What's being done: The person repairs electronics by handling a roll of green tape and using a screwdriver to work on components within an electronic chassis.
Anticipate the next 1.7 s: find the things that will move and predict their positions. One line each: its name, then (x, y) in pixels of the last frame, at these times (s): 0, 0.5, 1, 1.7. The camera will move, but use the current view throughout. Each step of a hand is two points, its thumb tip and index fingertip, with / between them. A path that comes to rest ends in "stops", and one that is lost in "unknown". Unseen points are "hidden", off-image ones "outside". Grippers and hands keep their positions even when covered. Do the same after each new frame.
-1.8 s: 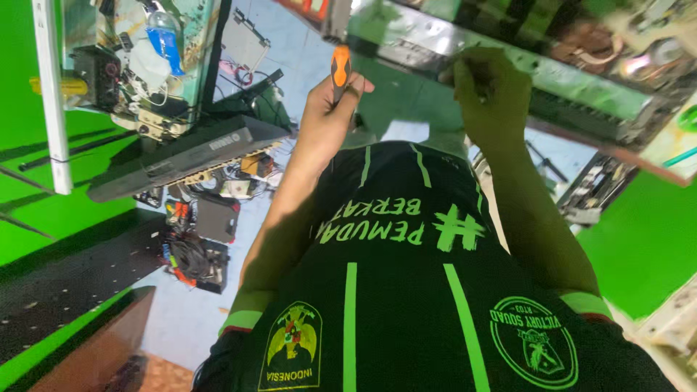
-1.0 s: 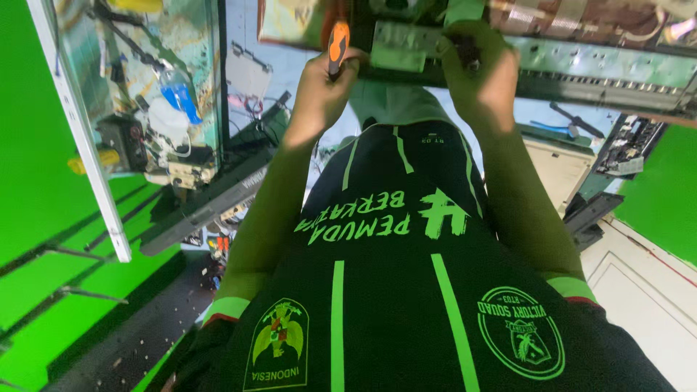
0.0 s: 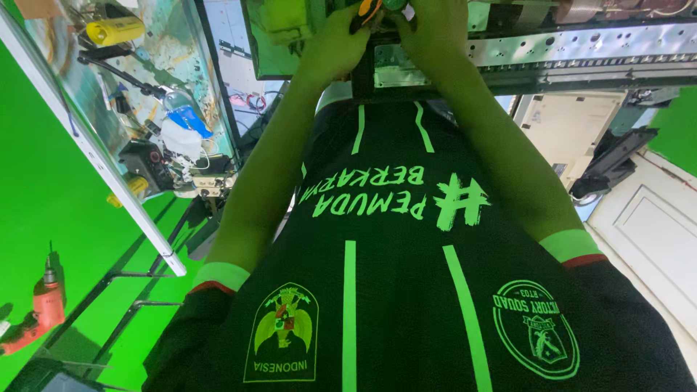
orange and black screwdriver: (365, 14) (345, 11) (377, 21) (382, 12)
round speaker driver: (394, 4) (398, 3) (423, 5) (444, 23)
left hand: (378, 12)/outside (372, 4)/(364, 7) (404, 32)/(397, 26) (411, 21)/(411, 15)

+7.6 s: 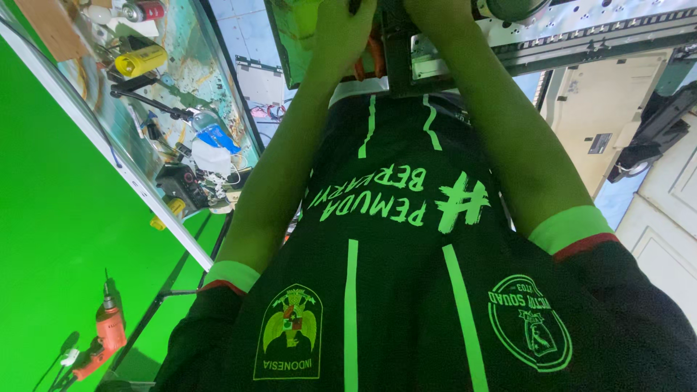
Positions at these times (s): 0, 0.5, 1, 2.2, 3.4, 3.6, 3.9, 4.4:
orange and black screwdriver: hidden outside outside (542, 93) (666, 183) outside outside outside

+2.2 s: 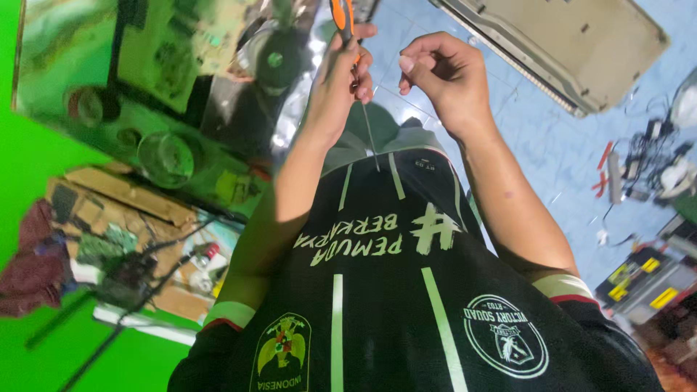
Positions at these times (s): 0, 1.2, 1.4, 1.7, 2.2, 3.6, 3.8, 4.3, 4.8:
orange and black screwdriver: (352, 60) outside outside outside outside outside outside (273, 59) (268, 103)
round speaker driver: (276, 60) (276, 60) (276, 60) (276, 60) (276, 60) (276, 60) (276, 60) outside (290, 14)
left hand: (353, 41)/(371, 36) outside outside outside outside outside outside (283, 83)/(286, 84) (283, 125)/(295, 128)
right hand: (406, 62)/(408, 56) outside outside outside outside outside outside outside outside

